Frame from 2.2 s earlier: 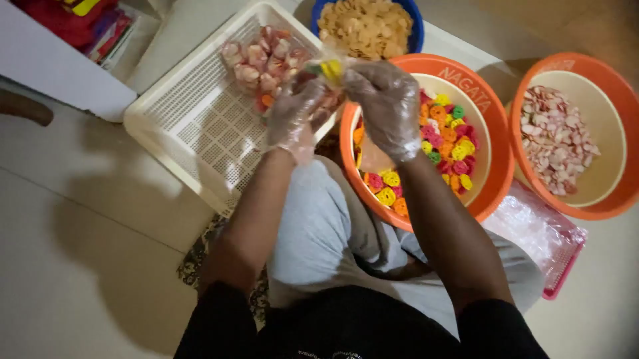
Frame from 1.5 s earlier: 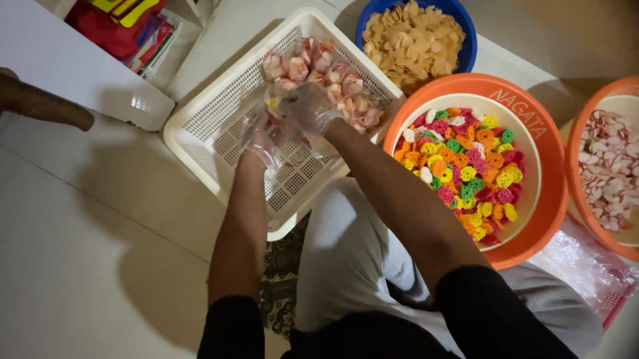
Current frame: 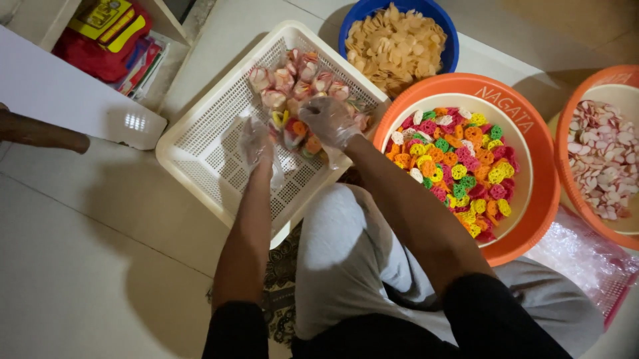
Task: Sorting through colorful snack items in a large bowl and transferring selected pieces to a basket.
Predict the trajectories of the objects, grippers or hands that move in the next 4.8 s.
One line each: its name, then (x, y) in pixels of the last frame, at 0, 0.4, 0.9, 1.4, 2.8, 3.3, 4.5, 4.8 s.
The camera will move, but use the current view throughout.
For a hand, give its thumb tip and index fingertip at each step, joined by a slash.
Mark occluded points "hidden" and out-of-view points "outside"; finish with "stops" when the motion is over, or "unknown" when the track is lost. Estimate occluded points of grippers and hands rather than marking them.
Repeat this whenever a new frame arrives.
clear plastic cracker bag: hidden hidden hidden hidden (624, 236) (536, 194) (524, 204) (520, 204)
left hand: (247, 125)/(238, 114) (291, 107)/(265, 93) (519, 222)/(521, 188) (564, 275)/(564, 257) (564, 268)/(553, 242) (529, 194)/(519, 184) (508, 191)/(515, 192) (501, 188)/(513, 189)
right hand: (301, 113)/(301, 109) (417, 136)/(417, 125) (576, 239)/(580, 232) (591, 276)/(600, 271) outside (537, 211)/(542, 223) (551, 203)/(554, 181) (545, 206)/(550, 185)

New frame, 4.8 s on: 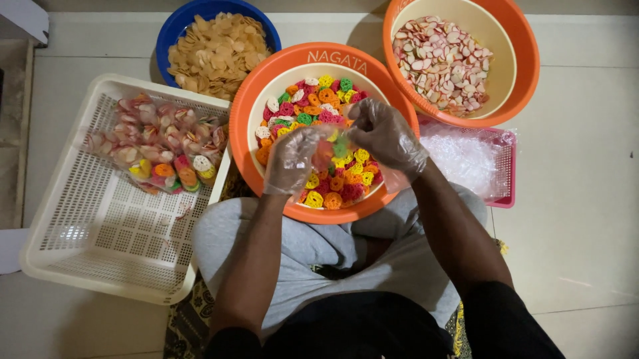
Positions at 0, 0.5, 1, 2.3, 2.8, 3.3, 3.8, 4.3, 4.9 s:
clear plastic cracker bag: (334, 143) (328, 145) (325, 129) (314, 121) (272, 109) (278, 110) (280, 109) (297, 116) (299, 128)
handful of orange and yellow crackers: hidden hidden hidden hidden hidden (292, 146) (295, 144) (330, 106) (314, 122)
left hand: (314, 137)/(324, 132) (322, 135)/(322, 133) (292, 125)/(302, 128) (285, 112)/(304, 119) (245, 89)/(248, 92) (257, 109)/(261, 109) (263, 107)/(258, 107) (281, 110)/(286, 109) (291, 119)/(286, 125)
right hand: (348, 135)/(347, 115) (336, 148)/(330, 129) (343, 126)/(347, 90) (353, 110)/(350, 111) (302, 142)/(304, 132) (288, 156)/(293, 139) (291, 150)/(295, 140) (324, 110)/(320, 99) (309, 129)/(307, 116)

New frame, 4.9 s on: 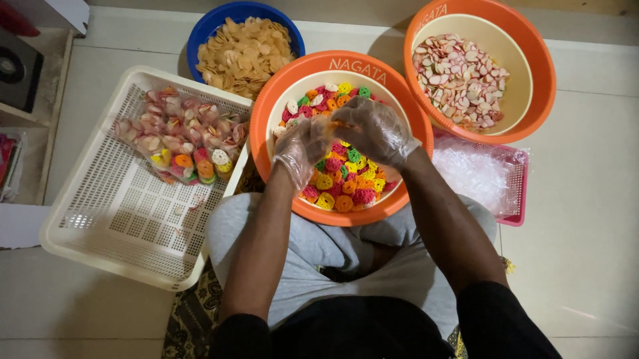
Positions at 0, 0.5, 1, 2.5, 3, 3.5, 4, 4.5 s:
clear plastic cracker bag: (321, 130) (318, 132) (322, 128) (299, 123) (298, 123) (300, 123) (303, 123) (323, 135)
handful of orange and yellow crackers: (337, 125) (314, 136) (318, 132) (293, 129) (294, 129) (297, 129) (299, 129) (317, 140)
handful of green and orange crackers: hidden hidden hidden hidden hidden (346, 161) (353, 150) (360, 126)
left hand: (313, 121)/(308, 126) (299, 111)/(316, 121) (307, 112)/(320, 114) (266, 108)/(293, 111) (265, 109)/(293, 112) (279, 109)/(297, 108) (285, 108)/(294, 109) (305, 112)/(325, 118)
right hand: (333, 131)/(332, 118) (331, 124)/(333, 131) (329, 120)/(328, 101) (322, 178)/(332, 171) (328, 175)/(329, 165) (336, 163)/(344, 160) (349, 150)/(351, 156) (351, 127)/(353, 127)

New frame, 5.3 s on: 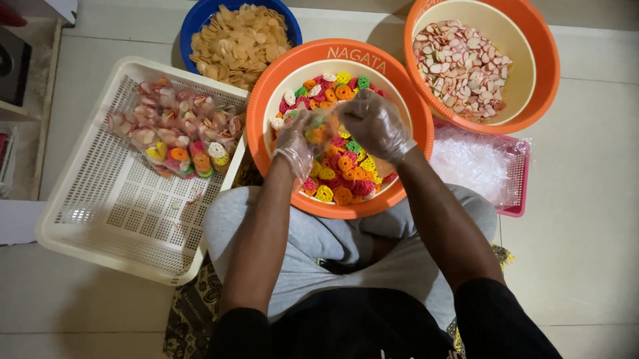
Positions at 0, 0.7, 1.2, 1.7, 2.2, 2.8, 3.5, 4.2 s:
clear plastic cracker bag: (319, 130) (306, 122) (302, 121) (302, 120) (307, 121) (313, 124) (317, 127) (302, 120)
handful of green and orange crackers: (318, 124) (299, 124) (296, 122) (296, 123) hidden hidden hidden hidden
handful of yellow crackers: hidden hidden (367, 164) (381, 151) (379, 107) (337, 111) (317, 130) (301, 120)
left hand: (308, 110)/(313, 114) (293, 106)/(295, 113) (292, 107)/(299, 112) (282, 107)/(293, 114) (290, 109)/(301, 113) (304, 107)/(307, 113) (307, 108)/(312, 116) (284, 101)/(299, 105)
right hand: (343, 117)/(343, 118) (366, 110)/(365, 114) (358, 153)/(375, 152) (377, 147)/(380, 146) (373, 108)/(376, 109) (339, 116)/(336, 105) (328, 112)/(329, 107) (356, 87)/(349, 93)

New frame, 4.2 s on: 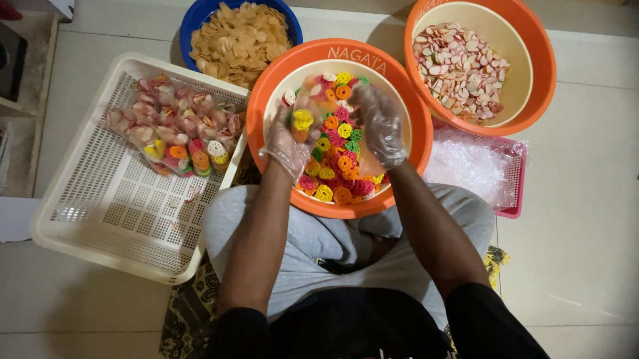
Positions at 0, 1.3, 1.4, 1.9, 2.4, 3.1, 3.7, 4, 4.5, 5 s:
clear plastic cracker bag: (304, 120) (307, 116) (311, 119) (322, 129) (323, 127) (324, 133) (358, 155) (362, 178) (337, 140) (348, 91)
handful of yellow crackers: (303, 120) (307, 119) (311, 122) (323, 135) (321, 136) (318, 139) hidden hidden hidden hidden
handful of green crackers: hidden (373, 127) (383, 117) (338, 118) (327, 119) (342, 133) (354, 145) (354, 172) (337, 136) (352, 85)
left hand: (286, 100)/(300, 104) (284, 97)/(301, 105) (286, 96)/(305, 105) (303, 104)/(324, 111) (312, 105)/(320, 112) (319, 106)/(330, 111) (346, 141)/(353, 146) (343, 141)/(366, 157) (331, 128)/(338, 132) (333, 88)/(335, 67)
right hand: (359, 87)/(352, 93) (377, 125)/(375, 120) (388, 112)/(387, 107) (334, 110)/(337, 110) (341, 113)/(346, 117) (351, 110)/(338, 105) (375, 142)/(365, 137) (383, 170)/(378, 162) (379, 150)/(376, 143) (354, 186)/(364, 183)

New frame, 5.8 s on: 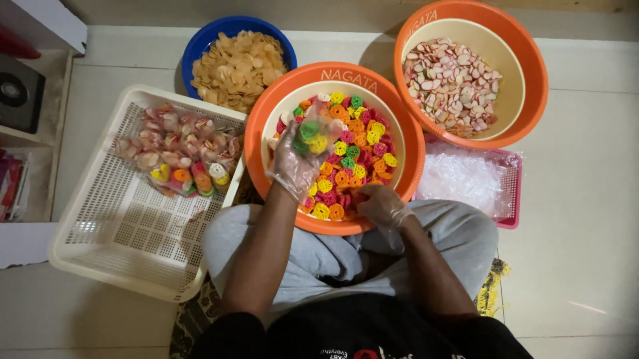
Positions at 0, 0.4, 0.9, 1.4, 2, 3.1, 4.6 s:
clear plastic cracker bag: (313, 136) (318, 141) (321, 141) (322, 142) (325, 146) (294, 127) (306, 137)
handful of green crackers: (310, 131) (316, 134) (318, 136) (320, 136) (325, 136) (293, 117) (308, 127)
handful of pink crackers: (358, 198) (386, 157) (353, 117) (343, 139) (323, 152) (291, 132) (304, 141)
left hand: (294, 114)/(317, 111) (302, 115)/(322, 109) (306, 121)/(319, 116) (308, 122)/(318, 121) (310, 123)/(323, 125) (266, 114)/(286, 117) (279, 114)/(304, 120)
right hand: (352, 208)/(351, 192) (377, 163)/(379, 152) (348, 123)/(346, 114) (345, 120)/(345, 123) (341, 135)/(346, 101) (325, 157)/(315, 129) (332, 110)/(344, 114)

